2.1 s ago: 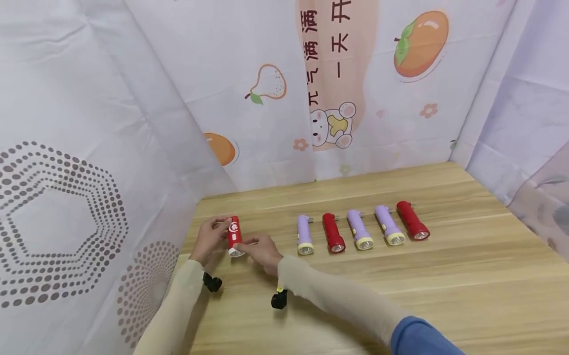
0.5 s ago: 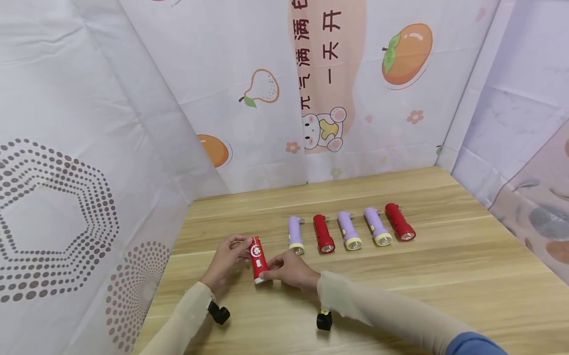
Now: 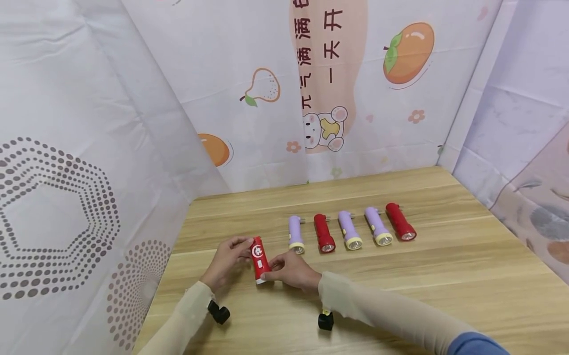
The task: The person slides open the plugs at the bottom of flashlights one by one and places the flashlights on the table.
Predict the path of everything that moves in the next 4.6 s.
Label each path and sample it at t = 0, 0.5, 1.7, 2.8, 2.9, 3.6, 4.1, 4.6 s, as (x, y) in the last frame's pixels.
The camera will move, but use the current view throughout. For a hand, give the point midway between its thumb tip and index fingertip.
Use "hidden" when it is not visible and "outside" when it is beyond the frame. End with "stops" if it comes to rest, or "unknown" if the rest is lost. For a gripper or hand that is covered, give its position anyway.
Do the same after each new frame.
left hand: (248, 242) (248, 243) (254, 263) (253, 256) stops

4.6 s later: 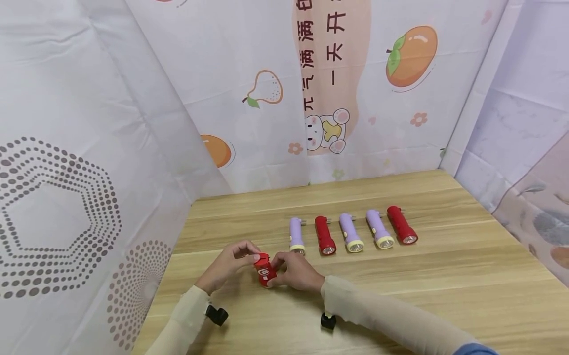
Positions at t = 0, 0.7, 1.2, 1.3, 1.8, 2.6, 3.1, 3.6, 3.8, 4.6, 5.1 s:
red flashlight with white logo: (265, 271) (264, 272) (265, 272) (265, 272) (265, 273) (265, 272) (265, 272) (264, 270) (263, 265) (262, 243) (264, 239)
left hand: (256, 259) (257, 261) (258, 260) (258, 260) (258, 260) (255, 264) (255, 265) (254, 260) (253, 252) (255, 224) (258, 222)
right hand: (266, 280) (266, 280) (266, 280) (266, 280) (266, 281) (266, 281) (266, 280) (265, 280) (262, 277) (263, 258) (264, 255)

